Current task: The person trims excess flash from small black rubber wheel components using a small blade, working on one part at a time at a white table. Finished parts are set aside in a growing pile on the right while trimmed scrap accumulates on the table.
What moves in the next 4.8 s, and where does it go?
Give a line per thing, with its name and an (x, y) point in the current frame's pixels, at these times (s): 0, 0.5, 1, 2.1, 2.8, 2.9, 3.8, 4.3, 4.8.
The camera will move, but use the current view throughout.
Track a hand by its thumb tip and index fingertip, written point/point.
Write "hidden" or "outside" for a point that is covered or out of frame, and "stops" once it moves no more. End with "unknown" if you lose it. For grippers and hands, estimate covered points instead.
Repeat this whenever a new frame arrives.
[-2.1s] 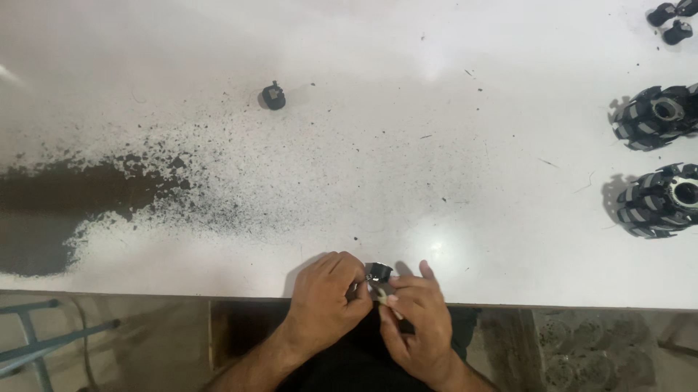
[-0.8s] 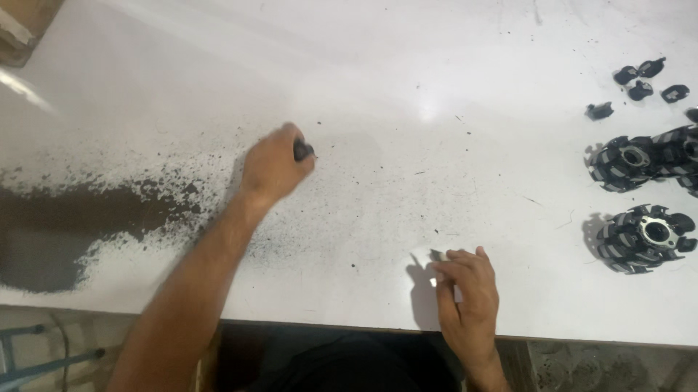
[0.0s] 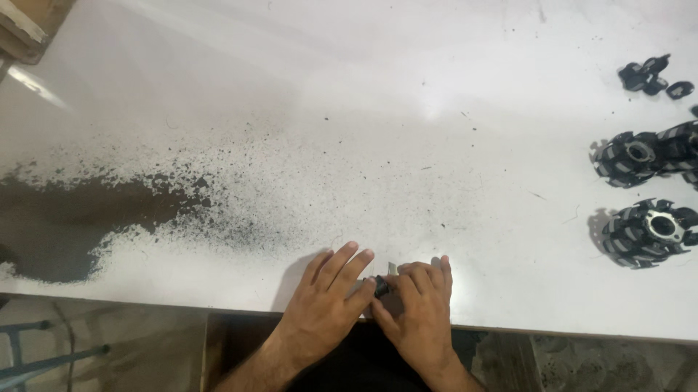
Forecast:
small trimming blade with taped handle: (393, 270) (392, 317) (388, 317) (392, 322) (389, 322) (390, 323) (388, 326) (386, 327) (398, 275)
left hand: (364, 300)/(371, 280) (365, 307)/(361, 296) (366, 309)/(366, 301) (364, 310)/(362, 298) (366, 307)/(363, 298) (366, 305)/(365, 297) (362, 305)/(361, 299) (363, 305)/(364, 299) (370, 291)/(365, 282)
right hand: (372, 300)/(387, 276) (390, 324)/(397, 309) (385, 317)/(390, 311) (387, 323)/(392, 317) (383, 318)/(388, 310) (382, 319)/(388, 311) (381, 321)/(387, 316) (378, 321)/(382, 315) (379, 307)/(389, 284)

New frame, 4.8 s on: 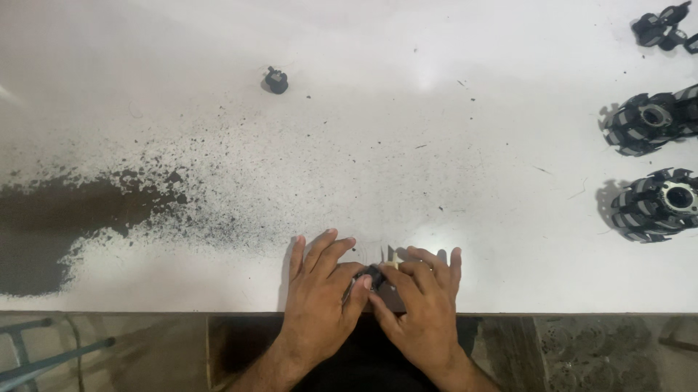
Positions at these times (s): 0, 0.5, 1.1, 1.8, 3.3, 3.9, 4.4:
small trimming blade with taped handle: (394, 261) (392, 266) (390, 273) (390, 272) (385, 318) (441, 246) (426, 239)
small black spool-shaped part: (371, 277) (371, 282) (372, 288) (373, 289) (373, 291) (575, 109) hidden
small black spool-shaped part: (276, 82) (276, 82) (276, 82) (276, 82) (276, 82) (276, 82) (321, 176)
left hand: (365, 280)/(360, 271) (354, 279)/(352, 274) (369, 295)/(367, 288) (358, 299)/(358, 289) (358, 302)/(354, 299) (289, 132)/(253, 113) (327, 191)/(316, 175)
right hand: (376, 295)/(385, 271) (368, 298)/(380, 275) (368, 302)/(381, 280) (368, 304)/(380, 281) (378, 315)/(385, 309) (448, 248)/(454, 240) (426, 263)/(419, 252)

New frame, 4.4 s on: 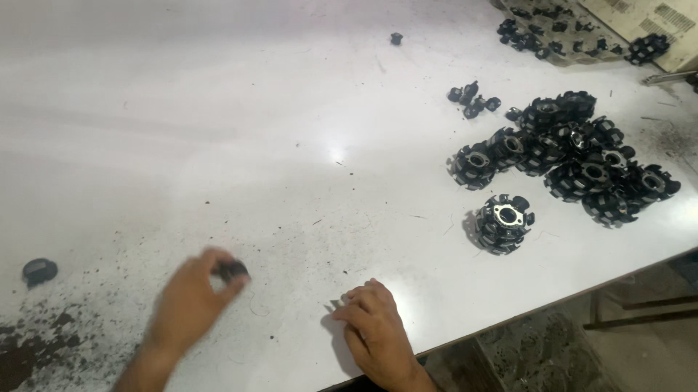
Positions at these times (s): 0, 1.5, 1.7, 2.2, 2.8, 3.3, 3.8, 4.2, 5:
small trimming blade with taped handle: (341, 304) (318, 388) (318, 387) (316, 390) (316, 390) (314, 390) (319, 361) (305, 339) (308, 346)
small black spool-shaped part: (232, 272) (289, 368) (289, 367) (290, 368) (289, 368) (290, 369) (286, 365) (281, 368) (287, 374)
left hand: (244, 284)/(232, 271) (294, 388)/(287, 376) (298, 387)/(293, 375) (291, 391)/(288, 383) (291, 385)/(287, 379) (292, 385)/(292, 378) (290, 383)/(272, 365) (276, 388)/(273, 382) (273, 384)/(266, 381)
right hand: (347, 326)/(338, 318) (312, 388)/(312, 379) (312, 388)/(312, 378) (309, 387)/(311, 379) outside/(315, 385) (311, 391)/(311, 387) (321, 374)/(305, 365) (296, 383)/(297, 352) (301, 389)/(302, 362)

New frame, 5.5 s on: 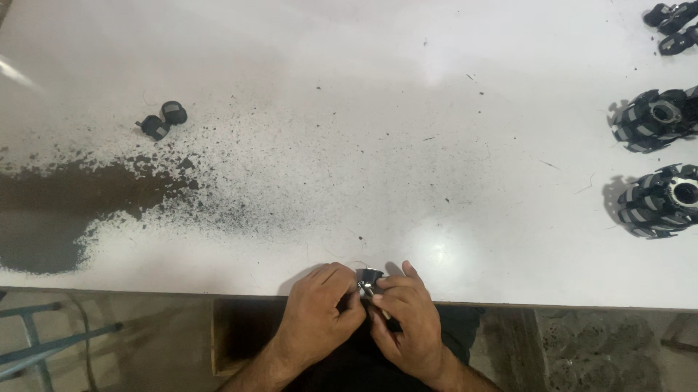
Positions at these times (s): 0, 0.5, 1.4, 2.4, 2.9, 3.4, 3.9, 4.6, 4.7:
small trimming blade with taped handle: (381, 308) (381, 303) (321, 316) (396, 252) (400, 287) (389, 297) (388, 300) stops
small black spool-shaped part: (155, 127) (155, 127) (149, 122) (371, 266) stops
left hand: (355, 296)/(348, 293) (357, 297)/(351, 296) (174, 127)/(145, 108) (348, 291)/(356, 248) (366, 291)/(364, 267) (361, 284)/(360, 273) (366, 283)/(363, 277) (359, 283)/(361, 276) (360, 284)/(361, 277)
right hand: (375, 309)/(380, 298) (377, 310)/(380, 302) (326, 322)/(328, 317) (374, 286)/(382, 258) (391, 291)/(402, 276) (379, 294)/(385, 284) (377, 295)/(383, 286) (377, 298)/(379, 292) (376, 297)/(378, 292)

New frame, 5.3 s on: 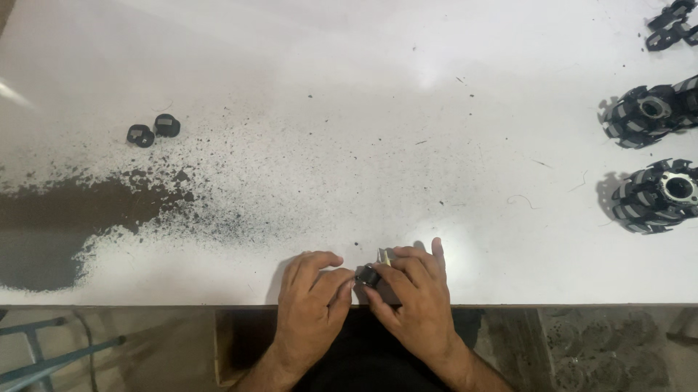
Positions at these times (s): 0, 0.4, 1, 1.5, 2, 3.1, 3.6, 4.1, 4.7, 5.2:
small trimming blade with taped handle: (385, 258) (381, 263) (379, 265) (384, 315) (389, 298) (397, 257) (389, 264) (390, 311) (388, 314) (385, 320)
small black spool-shaped part: (140, 136) (140, 136) (140, 136) (140, 136) (140, 136) (350, 279) (374, 282) stops
left hand: (351, 285)/(350, 273) (348, 292)/(346, 282) (344, 288)/(342, 280) (354, 296)/(349, 292) (367, 297)/(362, 292) (352, 291)/(350, 269) (359, 301)/(362, 285) (361, 298)/(360, 289) (371, 298)/(365, 292) (359, 298)/(357, 293)
right hand: (367, 291)/(377, 265) (364, 297)/(375, 273) (362, 301)/(371, 276) (374, 313)/(380, 304) (387, 295)/(389, 286) (401, 287)/(393, 267) (370, 297)/(382, 275) (380, 309)/(387, 302) (379, 309)/(385, 304) (378, 318)/(383, 315)

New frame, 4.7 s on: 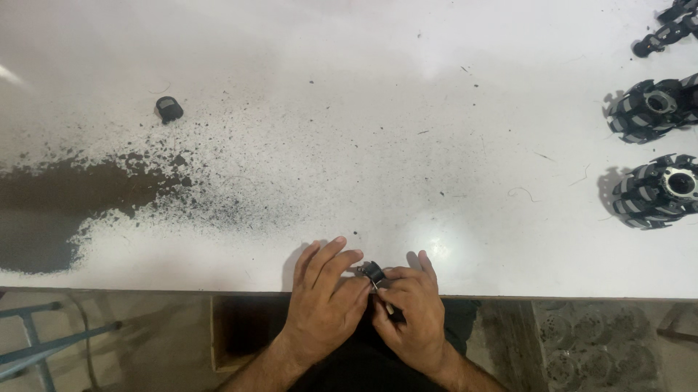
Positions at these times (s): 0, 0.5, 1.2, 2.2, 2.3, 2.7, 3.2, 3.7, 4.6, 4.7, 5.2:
small trimming blade with taped handle: (386, 304) (383, 310) (384, 301) (393, 255) (393, 255) (418, 284) (399, 267) (385, 260) (385, 261) (385, 260) (386, 302)
small black spool-shaped part: (372, 272) (370, 272) (370, 272) (384, 274) (383, 276) (407, 313) (384, 285) (373, 279) (368, 278) (368, 276) (376, 276)
left hand: (369, 288)/(364, 282) (357, 288)/(356, 282) (359, 286)/(359, 280) (366, 290)/(366, 283) (356, 282)/(357, 277) (377, 324)/(380, 275) (362, 311)/(372, 296) (362, 286)/(362, 274) (353, 280)/(348, 274) (349, 283)/(344, 279) (362, 289)/(354, 287)
right hand: (377, 299)/(383, 294) (376, 308)/(381, 305) (376, 296)/(381, 295) (385, 288)/(391, 267) (384, 288)/(391, 268) (410, 324)/(410, 295) (385, 297)/(393, 277) (370, 292)/(379, 270) (367, 293)/(378, 273) (367, 291)/(379, 272) (379, 303)/(387, 293)

